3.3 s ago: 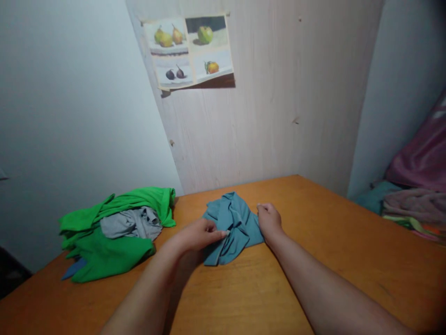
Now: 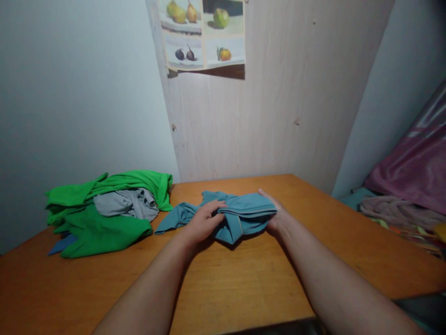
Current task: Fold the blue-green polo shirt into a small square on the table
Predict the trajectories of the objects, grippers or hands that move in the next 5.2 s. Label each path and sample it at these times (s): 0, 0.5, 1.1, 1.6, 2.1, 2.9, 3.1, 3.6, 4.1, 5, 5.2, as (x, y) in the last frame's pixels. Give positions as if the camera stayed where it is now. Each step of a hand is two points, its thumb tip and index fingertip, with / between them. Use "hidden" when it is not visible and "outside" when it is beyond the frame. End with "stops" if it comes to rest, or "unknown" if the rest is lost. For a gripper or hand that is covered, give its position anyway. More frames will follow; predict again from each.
blue-green polo shirt: (236, 216) (226, 219) (207, 229) (213, 236) (238, 216) (239, 221) (243, 218) (242, 218) (229, 222) (213, 264) (213, 265)
left hand: (225, 217)/(231, 210) (199, 192)/(201, 194) (157, 194)/(157, 195) (219, 201)/(219, 200) (205, 202)/(204, 205) (229, 231)/(236, 218) (226, 222)/(228, 220) (232, 218)/(226, 221) (206, 204)/(203, 196) (215, 214)/(217, 209) (219, 215)/(220, 211)

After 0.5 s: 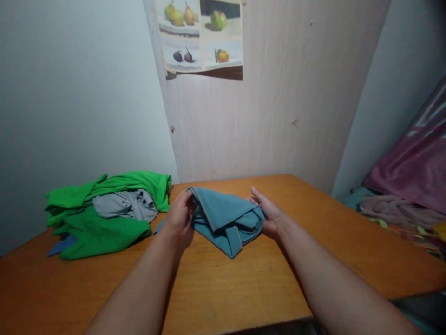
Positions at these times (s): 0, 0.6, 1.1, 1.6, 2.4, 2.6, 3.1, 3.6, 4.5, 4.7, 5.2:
blue-green polo shirt: (224, 220) (205, 229) (211, 237) (237, 216) (238, 221) (242, 219) (240, 218) (227, 223) (211, 265) stops
left hand: (197, 192)/(199, 195) (155, 195)/(156, 196) (217, 202)/(217, 201) (203, 203)/(202, 205) (228, 232)/(234, 218) (225, 223)/(227, 220) (230, 219)/(224, 222) (205, 205)/(201, 197) (214, 215)/(215, 209) (217, 215)/(218, 212) (224, 214)/(223, 216)
right hand: (251, 190)/(245, 203) (239, 210)/(238, 203) (227, 216)/(226, 214) (272, 190)/(278, 183) (251, 198)/(253, 204) (265, 192)/(264, 194) (259, 195)/(259, 198) (234, 217)/(229, 215) (230, 217)/(224, 210) (228, 225)/(217, 208) (228, 216)/(228, 218)

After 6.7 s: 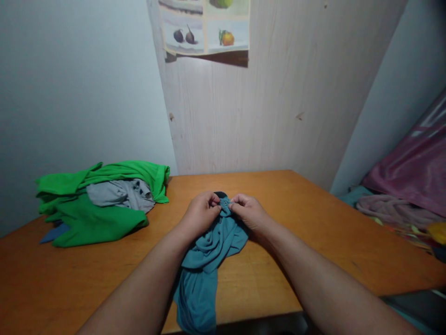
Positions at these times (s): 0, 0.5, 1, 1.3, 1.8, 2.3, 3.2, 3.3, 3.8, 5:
left hand: (221, 208)/(220, 206) (226, 210)/(220, 208) (225, 211)/(219, 210) (225, 211)/(218, 212) (222, 211)/(219, 212) (220, 202)/(220, 199) (215, 216)/(216, 217) (215, 216)/(217, 217) (217, 217)/(220, 216) (224, 216)/(219, 217)
right hand: (229, 207)/(231, 208) (229, 206)/(230, 208) (228, 208)/(229, 208) (228, 209)/(229, 209) (227, 213)/(229, 213) (235, 200)/(237, 202) (229, 214)/(222, 193) (229, 214)/(221, 200) (229, 209)/(228, 210) (226, 216)/(230, 216)

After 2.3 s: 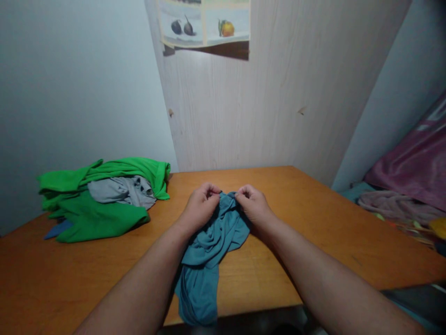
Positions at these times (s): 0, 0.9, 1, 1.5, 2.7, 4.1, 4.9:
left hand: (220, 198)/(220, 196) (215, 213)/(216, 214) (215, 213)/(218, 214) (217, 213)/(220, 212) (224, 212)/(219, 213) (216, 214)/(220, 209) (220, 209)/(220, 209)
right hand: (236, 196)/(237, 199) (229, 210)/(222, 190) (230, 211)/(221, 197) (230, 205)/(229, 207) (226, 213)/(230, 212) unknown

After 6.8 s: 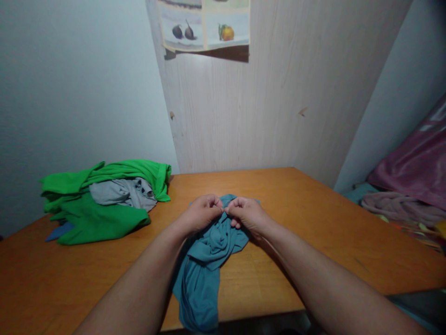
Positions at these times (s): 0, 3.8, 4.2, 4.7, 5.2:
blue-green polo shirt: (209, 253) (207, 233) stops
left hand: (225, 212)/(222, 211) (174, 182)/(172, 181) stops
right hand: (226, 210)/(230, 212) (244, 190)/(247, 196) (254, 184)/(261, 192) stops

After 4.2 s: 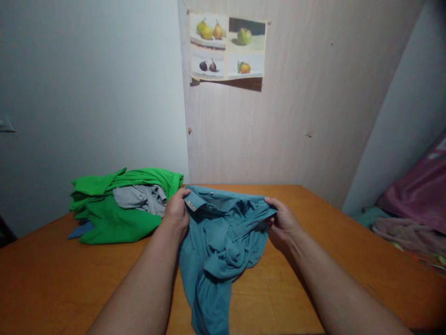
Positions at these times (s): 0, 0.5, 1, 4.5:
blue-green polo shirt: (222, 245) (221, 244) (221, 245) (209, 231)
right hand: (265, 199)/(271, 208) (267, 199)/(273, 208) (268, 199)/(274, 207) (249, 230)/(246, 227)

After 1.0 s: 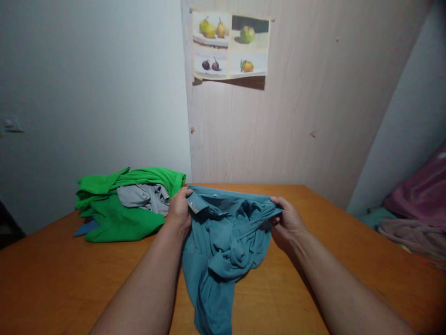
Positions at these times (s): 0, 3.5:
blue-green polo shirt: (224, 244) (211, 230)
left hand: (192, 190)/(190, 192) (193, 182)/(191, 182)
right hand: (271, 198)/(277, 207) (252, 229)/(248, 226)

